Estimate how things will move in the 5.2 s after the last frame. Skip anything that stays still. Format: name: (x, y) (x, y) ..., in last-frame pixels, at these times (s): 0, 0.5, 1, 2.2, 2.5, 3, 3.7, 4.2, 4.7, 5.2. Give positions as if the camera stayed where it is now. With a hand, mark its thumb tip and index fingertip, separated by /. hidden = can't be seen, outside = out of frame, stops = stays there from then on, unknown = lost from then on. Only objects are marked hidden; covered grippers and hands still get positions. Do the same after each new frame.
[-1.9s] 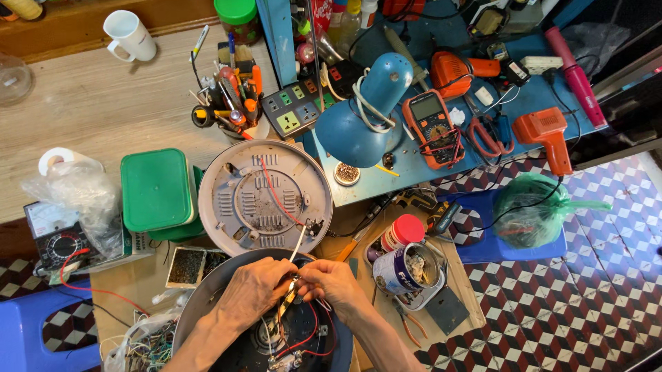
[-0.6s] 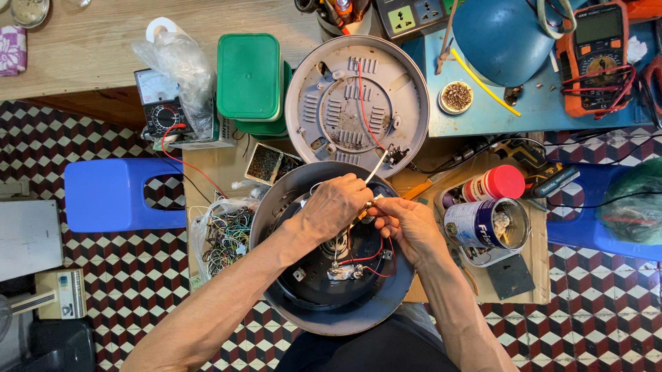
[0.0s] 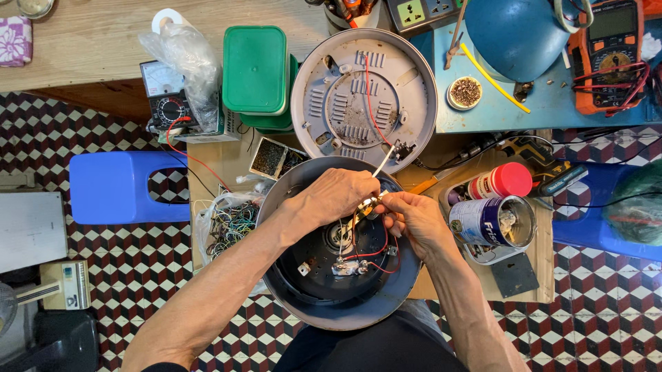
red lead wire of the base cover: (369, 106) (369, 106) (369, 106) (369, 106) (369, 106) (373, 113) (376, 119) (363, 138) stops
right hand: (388, 197)/(384, 202) (390, 196)/(387, 203) (383, 196)/(379, 203) (417, 158)/(408, 161) (413, 143)/(413, 144) (366, 72)/(378, 70) (369, 65)/(381, 61) (364, 127)/(366, 123) (386, 160)/(386, 156) (393, 167)/(389, 163)

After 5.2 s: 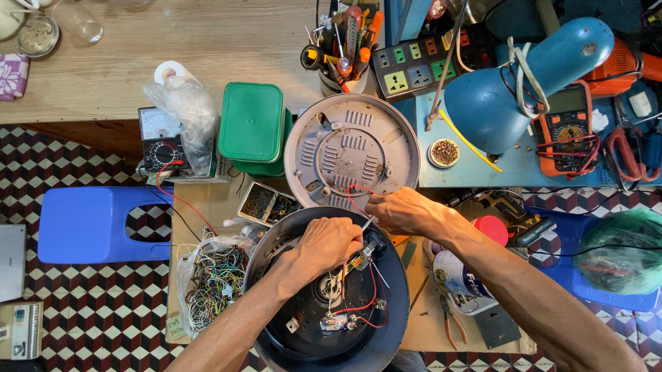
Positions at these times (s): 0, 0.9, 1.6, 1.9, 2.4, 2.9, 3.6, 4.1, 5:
red lead wire of the base cover: (353, 189) (360, 201) (357, 199) stops
right hand: (379, 216)/(375, 212) (396, 236)/(395, 237) (380, 244)/(384, 237) (377, 236)/(376, 237) (372, 238)/(365, 238) (370, 238)/(366, 241) stops

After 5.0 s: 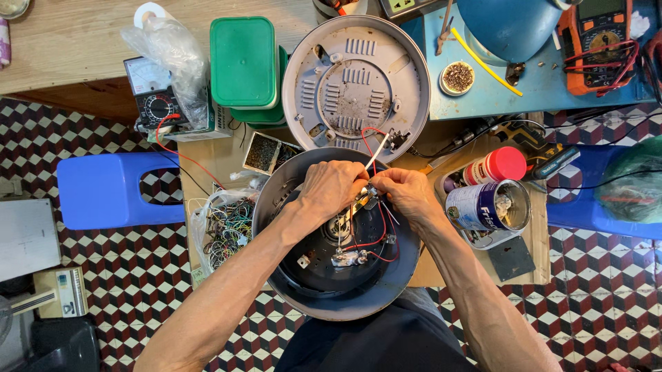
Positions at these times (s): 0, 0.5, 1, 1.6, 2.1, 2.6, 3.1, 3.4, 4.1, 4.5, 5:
left hand: (367, 182)/(363, 178) (366, 179)/(362, 179) (363, 179)/(356, 181) (357, 183)/(349, 188) (356, 185)/(348, 191) (356, 185)/(348, 191) (357, 184)/(350, 190) (359, 182)/(352, 188) (360, 182)/(355, 188) (360, 181)/(356, 187) (364, 181)/(359, 183)
right hand: (375, 182)/(373, 185) (374, 182)/(374, 184) (372, 181)/(367, 184) (533, 86)/(540, 76) (528, 75)/(535, 67) (543, 77)/(554, 70) (524, 97)/(523, 98) (475, 129)/(480, 120) (462, 143)/(458, 135) (469, 145)/(459, 141) (384, 183)/(381, 177)

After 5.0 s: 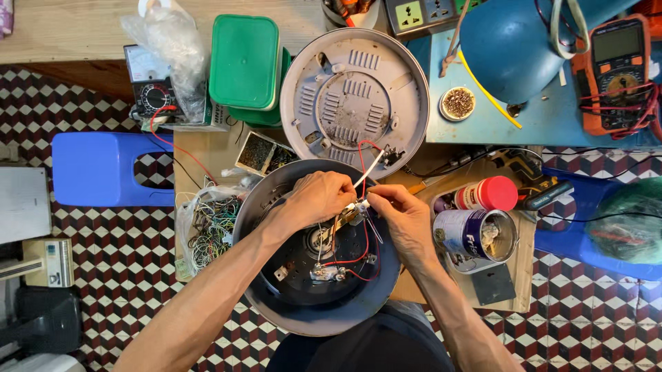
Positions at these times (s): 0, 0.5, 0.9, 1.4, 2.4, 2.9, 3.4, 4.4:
left hand: (354, 195)/(349, 196) (353, 194)/(352, 196) (353, 194)/(350, 200) (354, 194)/(352, 196) (354, 188)/(352, 194) (355, 188)/(355, 193) (356, 202)/(358, 194) (364, 192)/(363, 187)
right hand: (373, 199)/(371, 192) (360, 203)/(360, 196) (361, 204)/(361, 194) (363, 202)/(363, 195) (362, 202)/(365, 196) (362, 202)/(367, 194) (364, 204)/(368, 195) (368, 199)/(368, 189)

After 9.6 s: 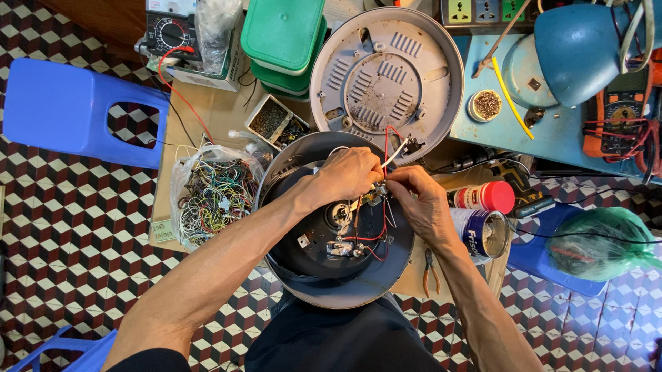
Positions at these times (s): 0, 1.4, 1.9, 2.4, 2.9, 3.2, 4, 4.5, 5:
metal and ceramic thermostat assembly: (373, 192) (366, 196) (359, 191) (364, 190) (368, 189) (367, 189) (378, 192) stops
left hand: (379, 176)/(374, 176) (369, 178)/(369, 176) (365, 179)/(364, 173) (370, 176)/(370, 173) (381, 177)/(370, 172) (375, 178)/(365, 174) (373, 189)/(371, 180) stops
right hand: (390, 186)/(391, 179) (380, 180)/(386, 180) (373, 181)/(378, 180) (389, 181)/(382, 178) (392, 181)/(381, 172) (529, 233)/(519, 219) (503, 171)/(502, 161) (496, 143)/(499, 127) (500, 183)/(517, 167)

